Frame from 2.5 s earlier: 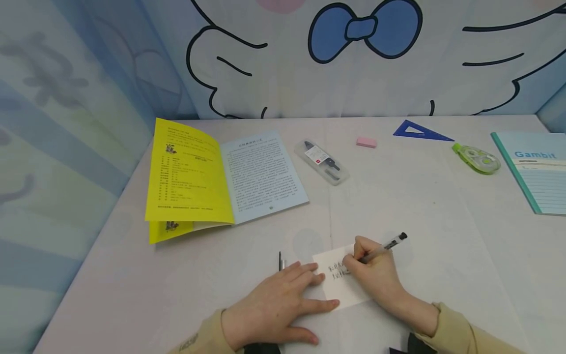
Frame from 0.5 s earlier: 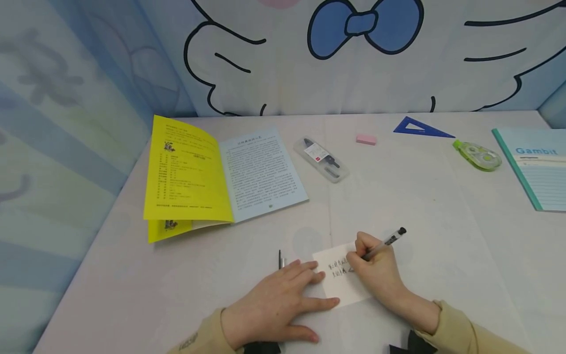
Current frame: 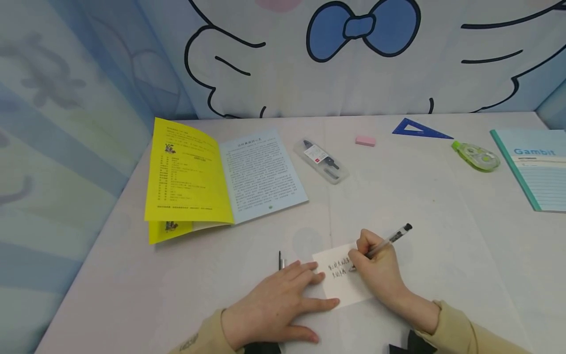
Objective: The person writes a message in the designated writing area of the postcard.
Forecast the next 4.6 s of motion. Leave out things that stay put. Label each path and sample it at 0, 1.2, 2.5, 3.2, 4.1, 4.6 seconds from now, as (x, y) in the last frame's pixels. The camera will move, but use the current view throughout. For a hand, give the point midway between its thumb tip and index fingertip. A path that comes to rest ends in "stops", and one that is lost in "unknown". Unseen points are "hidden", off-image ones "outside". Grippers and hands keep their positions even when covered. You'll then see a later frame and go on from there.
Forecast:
clear gel pen with black grip: (381, 247) (382, 241) (386, 240) (364, 257) (358, 261) (353, 262)
clear pen cap with black clip: (282, 261) (282, 268) (295, 265) (313, 281) (321, 287) (332, 292)
left hand: (331, 320) (292, 264) (296, 269) (318, 282) (324, 286) (337, 297)
right hand: (360, 254) (358, 249) (362, 236) (348, 259) (345, 268) (350, 261)

